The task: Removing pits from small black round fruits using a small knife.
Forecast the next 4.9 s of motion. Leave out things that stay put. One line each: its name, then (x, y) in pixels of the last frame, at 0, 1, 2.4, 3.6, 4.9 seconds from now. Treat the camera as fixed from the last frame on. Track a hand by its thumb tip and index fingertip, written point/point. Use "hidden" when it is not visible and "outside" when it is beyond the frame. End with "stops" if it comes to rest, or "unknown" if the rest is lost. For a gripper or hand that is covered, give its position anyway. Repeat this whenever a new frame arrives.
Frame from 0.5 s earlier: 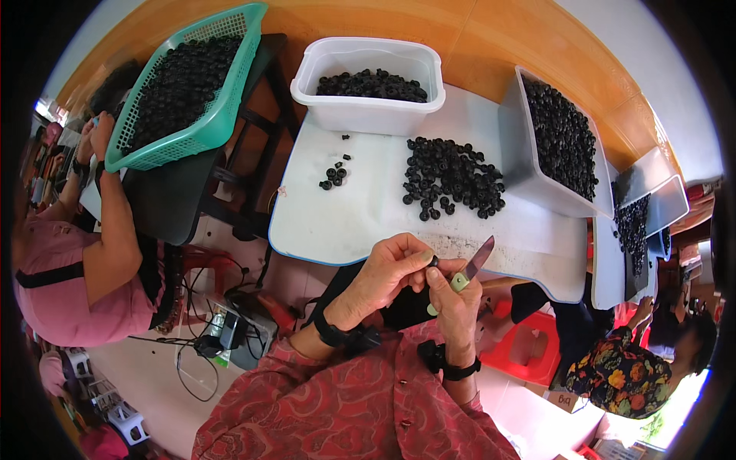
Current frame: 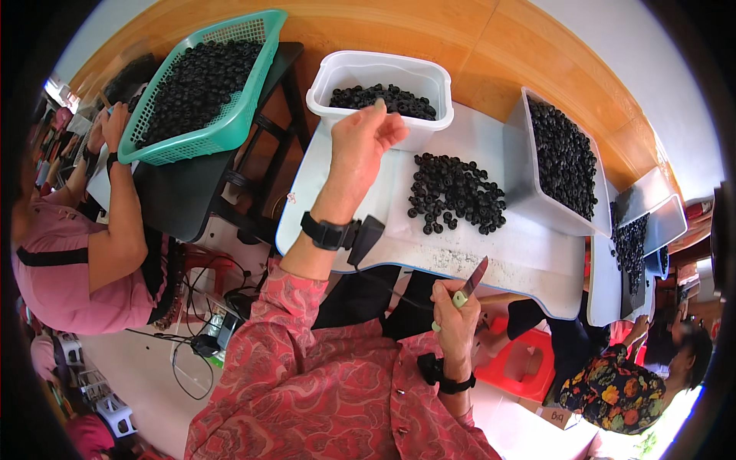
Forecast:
small knife with pale green handle: (463, 294) (461, 293) (482, 292) (445, 296) (449, 284)
small black round fruit: (428, 229) hidden (447, 283) (441, 282) (442, 290)
left hand: (381, 104)/(389, 113) (427, 244)/(428, 233) (439, 279)/(445, 274) (433, 277)/(438, 274) (433, 284)/(438, 279)
right hand: (440, 286)/(437, 289) (438, 286)/(437, 290) (459, 280)/(452, 282) (443, 294)/(440, 273) (454, 290)/(456, 267)

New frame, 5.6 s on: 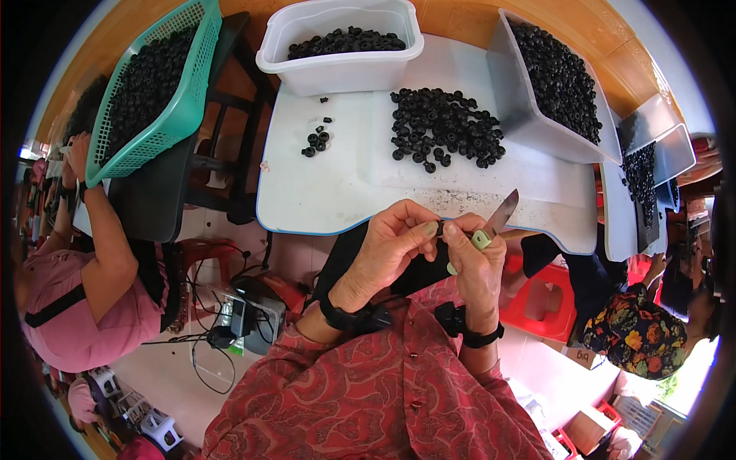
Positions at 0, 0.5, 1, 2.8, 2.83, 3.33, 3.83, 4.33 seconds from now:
small knife with pale green handle: (484, 236) (445, 240) (446, 238) (453, 247) (453, 247) (460, 248) (457, 245) (455, 239)
left hand: (430, 224)/(434, 221) (423, 220)/(431, 215) (424, 221)/(430, 216) (437, 234)/(447, 222) stops
right hand: (451, 225)/(447, 230) (446, 240)/(441, 210) (448, 237)/(441, 209) (452, 248)/(450, 215) (452, 248)/(450, 215) (454, 242)/(454, 219) (450, 243)/(452, 219) (456, 239)/(450, 223)

